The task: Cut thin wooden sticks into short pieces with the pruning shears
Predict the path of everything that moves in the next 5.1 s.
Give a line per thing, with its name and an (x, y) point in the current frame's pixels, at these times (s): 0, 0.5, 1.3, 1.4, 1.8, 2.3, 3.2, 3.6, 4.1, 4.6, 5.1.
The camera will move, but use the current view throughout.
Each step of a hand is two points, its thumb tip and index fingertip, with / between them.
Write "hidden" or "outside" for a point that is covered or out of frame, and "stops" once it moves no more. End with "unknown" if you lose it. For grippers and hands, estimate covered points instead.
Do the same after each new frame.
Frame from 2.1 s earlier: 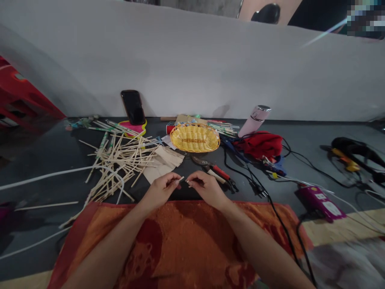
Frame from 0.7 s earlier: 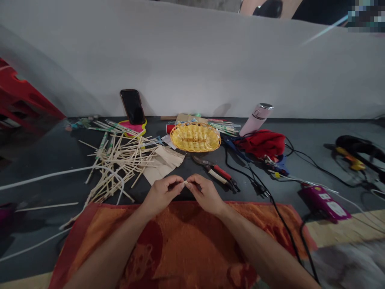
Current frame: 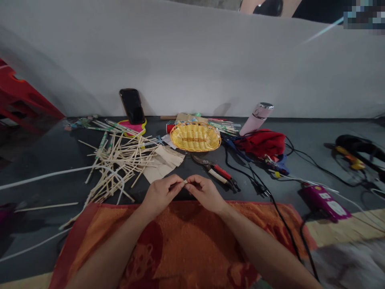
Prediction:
left hand: (182, 185)/(183, 186) (183, 187)/(184, 189) (182, 187)/(183, 189) (181, 187)/(182, 188) (183, 188)/(183, 189) (181, 186)/(181, 189) (176, 180)/(179, 176) (179, 180)/(181, 178) (185, 185)/(186, 187) stops
right hand: (186, 184)/(185, 186) (189, 180)/(186, 188) (187, 183)/(188, 190) (188, 184)/(188, 190) (190, 182)/(192, 193) (196, 180)/(194, 195) (197, 182)/(192, 182) (194, 180)/(189, 183) (190, 186)/(189, 182) (192, 184)/(187, 183) (193, 185)/(188, 187)

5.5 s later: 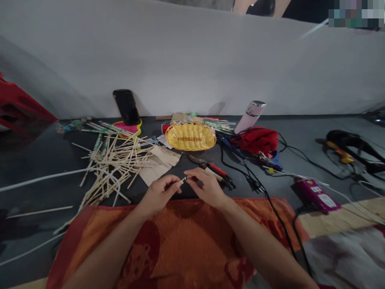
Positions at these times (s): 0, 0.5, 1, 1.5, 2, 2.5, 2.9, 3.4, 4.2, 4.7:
small cut wooden piece: (185, 178) (183, 183) (182, 182) (183, 183) (183, 183) (183, 183) (195, 170) hidden hidden hidden
small cut wooden piece: hidden hidden hidden hidden hidden hidden (194, 184) (194, 184) (183, 184) (183, 183)
right hand: (189, 180)/(186, 178) (185, 183)/(181, 183) (185, 182)/(182, 183) (184, 183)/(182, 183) (185, 183)/(182, 183) (186, 182)/(182, 183) (199, 171)/(195, 170) (200, 181)/(194, 181) (188, 185)/(184, 185) (187, 184)/(185, 180)

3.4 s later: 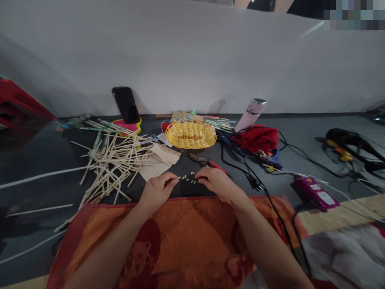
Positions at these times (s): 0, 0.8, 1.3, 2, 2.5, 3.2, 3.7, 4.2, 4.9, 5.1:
small cut wooden piece: (195, 182) (184, 182) stops
left hand: (176, 180)/(178, 179) (180, 182)/(182, 181) (182, 183)/(183, 184) (181, 183)/(184, 183) stops
right hand: (200, 179)/(194, 179) (189, 183)/(185, 183) (188, 182)/(186, 177) (186, 181)/(184, 185) stops

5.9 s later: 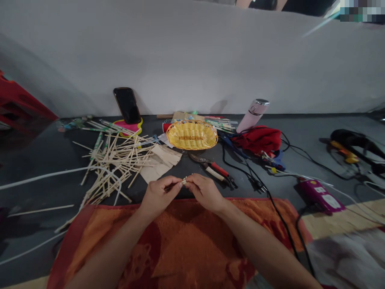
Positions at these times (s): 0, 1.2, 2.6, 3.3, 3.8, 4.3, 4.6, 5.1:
pruning shears with red and white handles: (211, 169) (205, 164) (191, 172) (187, 173) (187, 175) (187, 176) (187, 176) (189, 173)
short thin wooden stick: (182, 182) (176, 174) (166, 168) (168, 173) stops
left hand: (181, 184)/(184, 183) (175, 177)/(176, 177) (165, 170)/(166, 171) (169, 174)/(172, 176) (169, 175)/(172, 177) (170, 176)/(171, 179) (169, 177)/(170, 182) (171, 175)/(170, 177)
right hand: (187, 183)/(184, 186) (206, 171)/(205, 171) (204, 187)/(191, 172) (200, 190)/(187, 175) (196, 186)/(188, 164) (198, 185)/(187, 165) (198, 187)/(186, 166) (200, 183)/(189, 164)

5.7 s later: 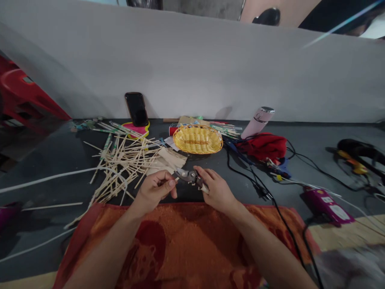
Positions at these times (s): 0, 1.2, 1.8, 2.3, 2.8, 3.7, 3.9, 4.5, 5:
pruning shears with red and white handles: (196, 178) (196, 175) (196, 178) (197, 180) (197, 177) (197, 179) (200, 178) (207, 169) (213, 173)
short thin wooden stick: (177, 178) (177, 176) (177, 177) (177, 184) (177, 177) (177, 180) (173, 172) (187, 183) (189, 190)
left hand: (176, 179)/(174, 186) (178, 177)/(176, 181) (177, 179)/(174, 184) (178, 183)/(174, 189) (179, 179)/(175, 181) (179, 180)/(176, 186) (171, 174)/(170, 182) (183, 185)/(187, 182) (185, 191)/(189, 193)
right hand: (204, 186)/(195, 167) (207, 185)/(197, 167) (206, 184)/(196, 169) (205, 187)/(194, 171) (207, 184)/(196, 169) (207, 186)/(196, 168) (206, 184)/(198, 167) (207, 173)/(204, 175) (193, 187)/(193, 199)

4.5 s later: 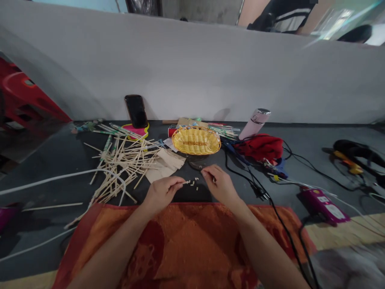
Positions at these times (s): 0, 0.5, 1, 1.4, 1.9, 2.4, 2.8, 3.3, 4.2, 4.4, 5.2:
short thin wooden stick: (185, 183) (187, 190) (186, 188) (182, 179) (187, 186) (186, 185) (186, 186) (187, 185) (188, 192) (187, 188) (187, 185)
left hand: (181, 185)/(185, 182) (183, 191)/(187, 193) (182, 188)/(186, 188) (181, 182)/(183, 180) (185, 187)/(187, 186) (185, 187)/(187, 187) (184, 189)/(187, 188) (186, 185)/(187, 186) (188, 193)/(189, 195) (187, 187)/(188, 189) (188, 186)/(189, 192)
right hand: (204, 173)/(202, 175) (190, 187)/(191, 199) (193, 185)/(191, 197) (193, 185)/(194, 192) (191, 187)/(191, 195) (192, 185)/(188, 183) (193, 188)/(190, 190) (193, 186)/(190, 186) (195, 189)/(190, 192) (193, 186)/(193, 189) (192, 187)/(189, 188)

